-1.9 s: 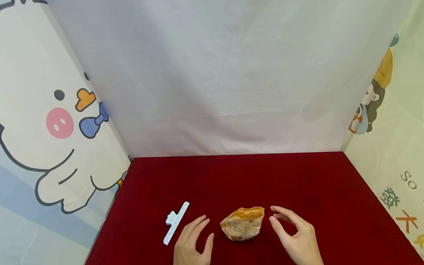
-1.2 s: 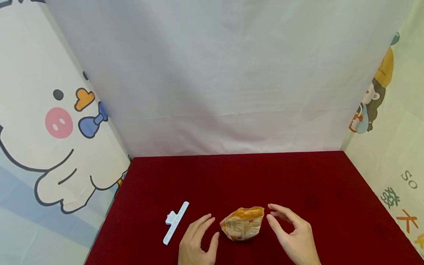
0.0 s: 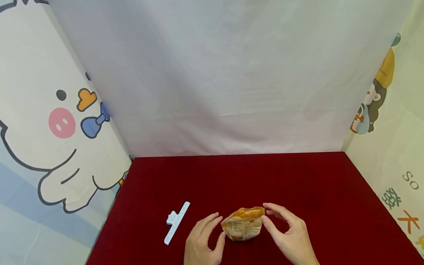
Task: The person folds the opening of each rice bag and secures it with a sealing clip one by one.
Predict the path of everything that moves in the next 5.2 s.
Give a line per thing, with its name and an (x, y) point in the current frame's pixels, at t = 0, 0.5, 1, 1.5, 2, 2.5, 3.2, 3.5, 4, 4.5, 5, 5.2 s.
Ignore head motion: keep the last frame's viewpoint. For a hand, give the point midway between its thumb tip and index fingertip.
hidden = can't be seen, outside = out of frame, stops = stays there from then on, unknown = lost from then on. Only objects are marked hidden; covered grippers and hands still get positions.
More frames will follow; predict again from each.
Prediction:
left hand: (221, 219) (222, 219) (225, 219) (227, 218) (229, 217) (230, 214) (232, 214) (233, 215) (234, 212) (236, 210) stops
right hand: (257, 206) (255, 205) (251, 206) (250, 204) (246, 205) (243, 206) (243, 209) stops

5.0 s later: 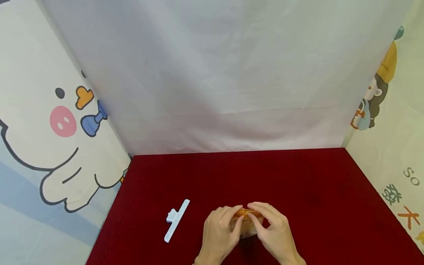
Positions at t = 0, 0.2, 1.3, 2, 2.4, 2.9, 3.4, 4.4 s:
right hand: (244, 207) (244, 207) (238, 211) (240, 211) (243, 207) (243, 206) (246, 198) (243, 210)

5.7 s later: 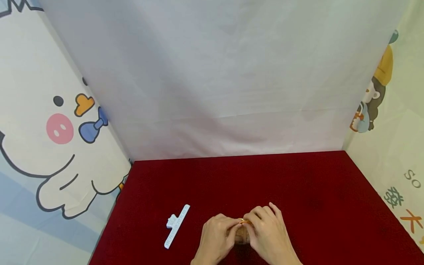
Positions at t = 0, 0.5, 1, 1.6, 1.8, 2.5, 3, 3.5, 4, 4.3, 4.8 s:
small orange and tan rice bag: (242, 231) (241, 231) (239, 232) (236, 234) (235, 235) (233, 233) (229, 235) (234, 234) (236, 235) (240, 234) (242, 234)
left hand: (237, 218) (234, 217) (233, 219) (229, 219) (228, 221) (223, 222) (224, 222) (225, 224) (230, 221) (229, 221) (232, 219)
right hand: (240, 217) (240, 216) (237, 218) (235, 220) (233, 220) (233, 219) (228, 222) (231, 222) (231, 222) (235, 220) (236, 218)

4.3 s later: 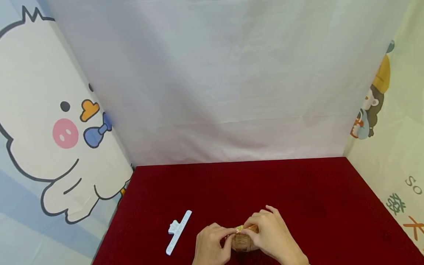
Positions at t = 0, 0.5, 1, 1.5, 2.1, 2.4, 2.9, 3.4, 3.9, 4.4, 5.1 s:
left hand: (232, 227) (235, 225) (242, 224) (243, 224) (229, 230) (228, 230) (228, 232) (227, 231) (226, 232) (217, 231) (207, 228)
right hand: (238, 226) (239, 223) (243, 224) (247, 223) (248, 224) (248, 217) (248, 210) (251, 213) (253, 215) (248, 221) (246, 221)

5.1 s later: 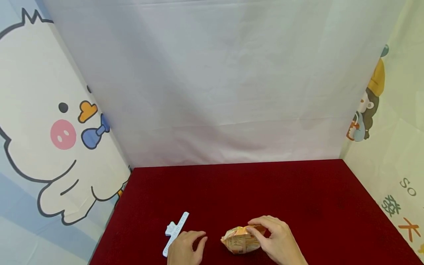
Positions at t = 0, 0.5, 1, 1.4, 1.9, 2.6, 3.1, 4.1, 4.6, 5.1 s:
left hand: (204, 229) (204, 230) (203, 230) (203, 230) (202, 230) (201, 230) (199, 230) (195, 230) (191, 229) (188, 228)

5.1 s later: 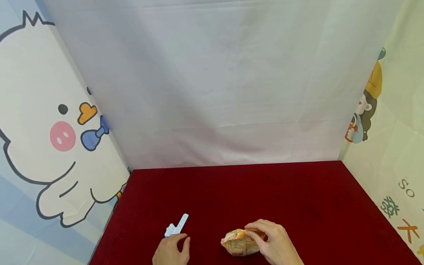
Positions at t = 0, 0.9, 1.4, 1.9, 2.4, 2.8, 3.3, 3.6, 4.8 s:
left hand: (188, 230) (185, 231) (185, 232) (185, 233) (185, 234) (182, 231) (180, 226) (176, 225) (180, 223)

